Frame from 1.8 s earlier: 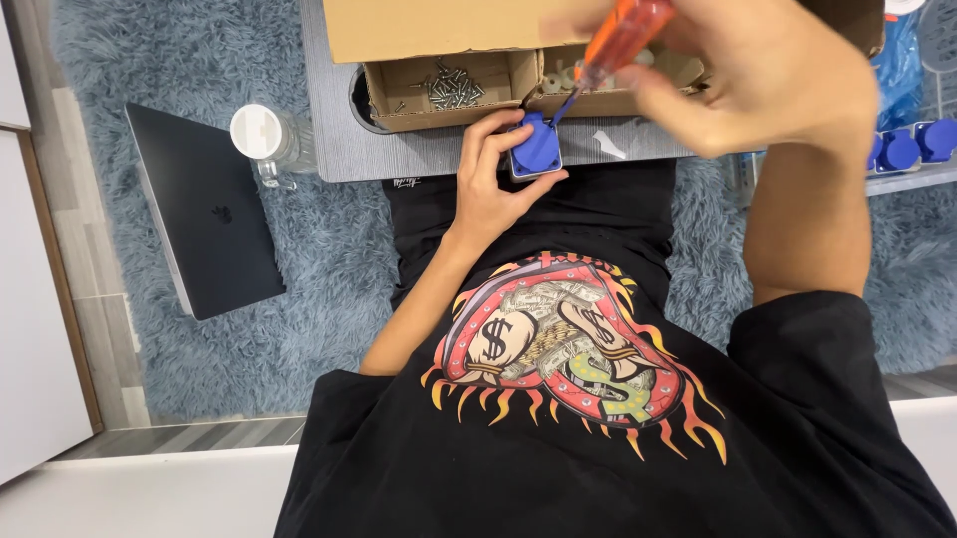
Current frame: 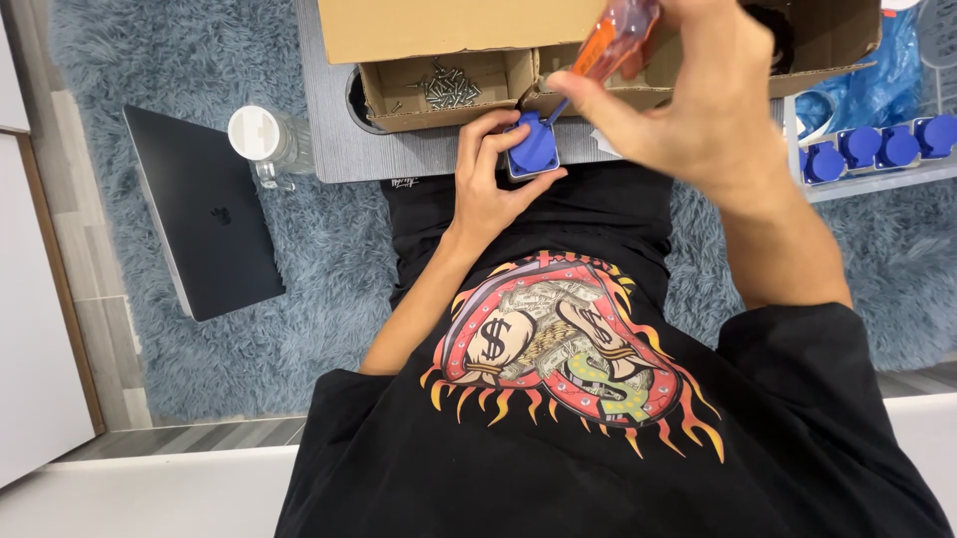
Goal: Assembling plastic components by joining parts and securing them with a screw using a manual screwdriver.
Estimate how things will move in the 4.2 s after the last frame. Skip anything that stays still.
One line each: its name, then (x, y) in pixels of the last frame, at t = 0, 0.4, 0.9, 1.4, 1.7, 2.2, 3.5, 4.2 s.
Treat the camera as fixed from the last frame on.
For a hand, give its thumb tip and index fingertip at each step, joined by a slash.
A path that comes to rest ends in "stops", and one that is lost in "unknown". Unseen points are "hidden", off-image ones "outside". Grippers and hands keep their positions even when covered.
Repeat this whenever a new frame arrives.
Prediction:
orange-handled screwdriver: (598, 57) (657, 52) (564, 49) (537, 58) (595, 59) (634, 80) (677, 107) (708, 72)
small silver screw: hidden hidden hidden hidden (439, 56) (456, 84) (473, 151) (555, 150)
left hand: (562, 169)/(525, 130) (561, 171)/(524, 131) (538, 175)/(522, 137) (552, 171)/(509, 136) (538, 160)/(511, 136) (476, 147)/(450, 129) (477, 155)/(482, 143) (526, 165)/(513, 128)
right hand: (553, 73)/(642, 6) (640, 43)/outside (565, 58)/(616, 9) (544, 68)/(575, 32) (619, 66)/(674, 39) (674, 83)/(731, 64) (736, 104)/(802, 55) (745, 46)/outside

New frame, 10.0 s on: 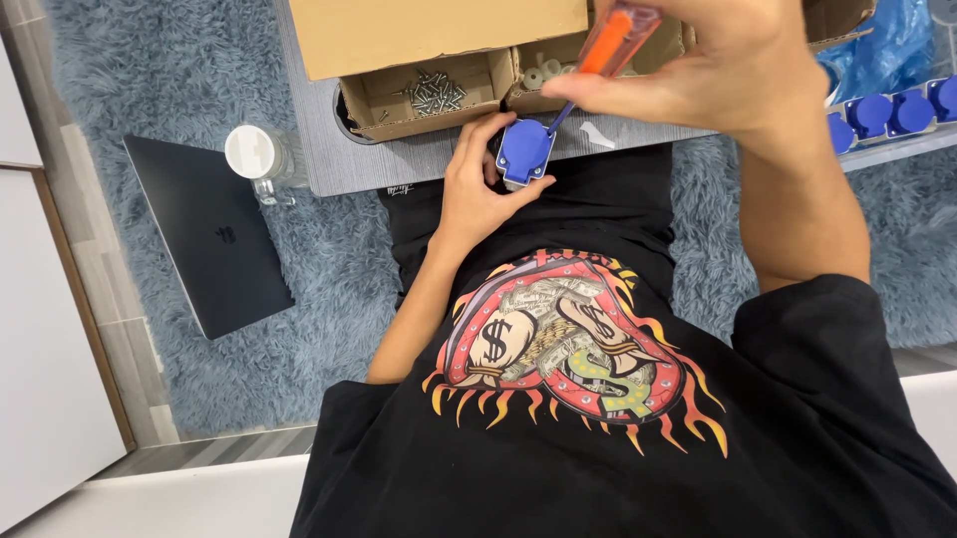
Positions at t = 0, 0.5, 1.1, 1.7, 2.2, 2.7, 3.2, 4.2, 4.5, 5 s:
orange-handled screwdriver: (602, 64) (599, 74) (595, 61) (593, 71) (597, 63) (596, 58) (602, 64) (600, 62) (594, 67) (619, 74)

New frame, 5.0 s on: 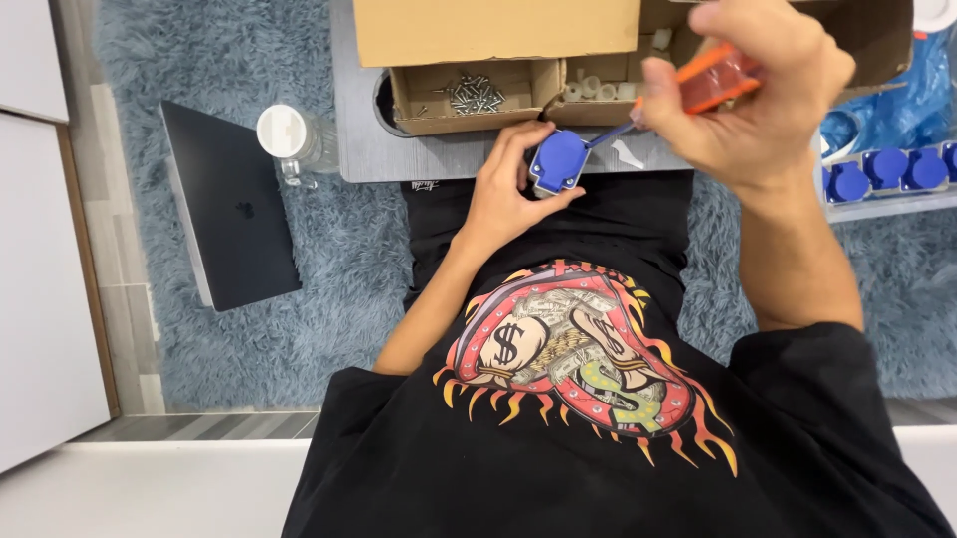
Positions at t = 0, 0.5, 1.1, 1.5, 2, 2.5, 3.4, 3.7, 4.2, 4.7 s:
orange-handled screwdriver: (673, 99) (629, 97) (582, 95) (582, 89) (638, 96) (688, 119) (724, 142) (752, 158) (731, 169) (730, 169)
blue-capped white socket: (558, 160) (560, 163) (557, 166) (536, 162) (536, 153) (541, 162) (520, 162) (530, 156) stops
small silver screw: hidden hidden hidden hidden (478, 73) (502, 113) (542, 141) (565, 155) (532, 181) (528, 179)
left hand: (581, 193)/(551, 129) (582, 194)/(554, 132) (563, 203)/(548, 131) (568, 196)/(526, 136) (550, 189)/(516, 134) (567, 184)/(519, 144) (554, 183)/(505, 144) (536, 190)/(499, 158) (535, 192)/(535, 177) (518, 185)/(524, 178)

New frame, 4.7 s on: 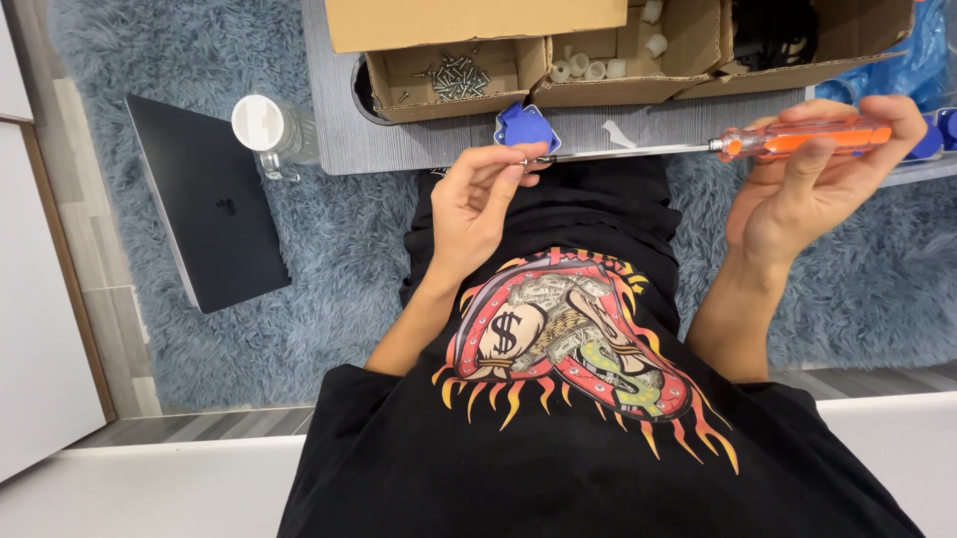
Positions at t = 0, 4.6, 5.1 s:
orange-handled screwdriver: (740, 143) (658, 71) (658, 63)
blue-capped white socket: (526, 130) (542, 147) (544, 145)
small silver screw: (526, 161) (586, 139) (587, 138)
left hand: (517, 169)/(523, 161) (564, 172)/(522, 122) (564, 171)/(521, 122)
right hand: (826, 141)/(864, 111) (672, 84)/(661, 44) unknown

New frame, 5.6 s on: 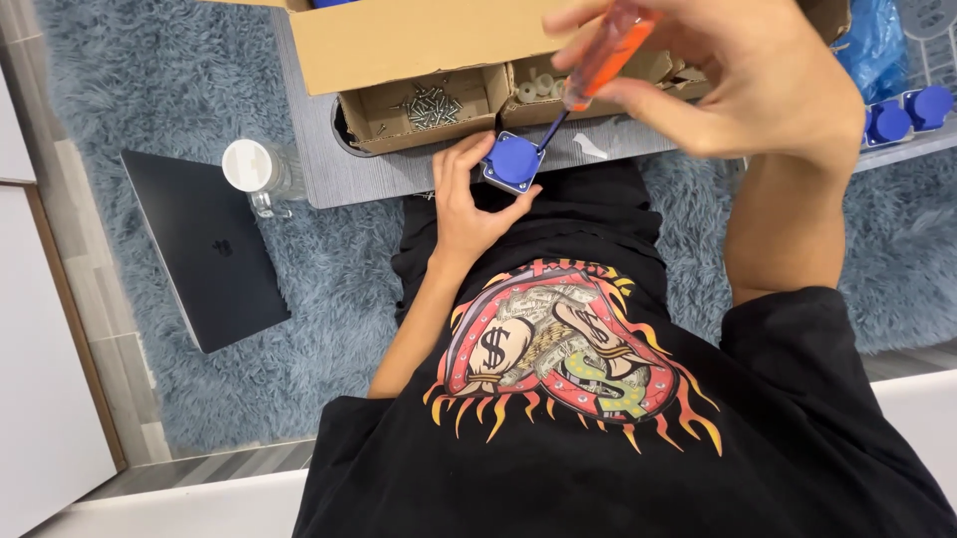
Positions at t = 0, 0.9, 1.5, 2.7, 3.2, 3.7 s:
orange-handled screwdriver: (594, 72) (577, 123) (571, 156) (562, 86) (560, 90) (532, 249)
blue-capped white socket: (511, 161) (518, 184) (523, 230) (506, 161) stops
small silver screw: (540, 151) (540, 173) (540, 216) (520, 162) (518, 155) (530, 152)
left hand: (537, 184)/(490, 140) (540, 207)/(500, 167) (543, 253)/(509, 211) (533, 185)/(486, 143) (535, 179)/(483, 149) (526, 183)/(483, 143)
right hand: (595, 77)/(588, 66) (595, 130)/(555, 53) (548, 177)/(551, 105) (531, 110)/(566, 95) (537, 75)/(586, 34) (537, 251)/(507, 234)

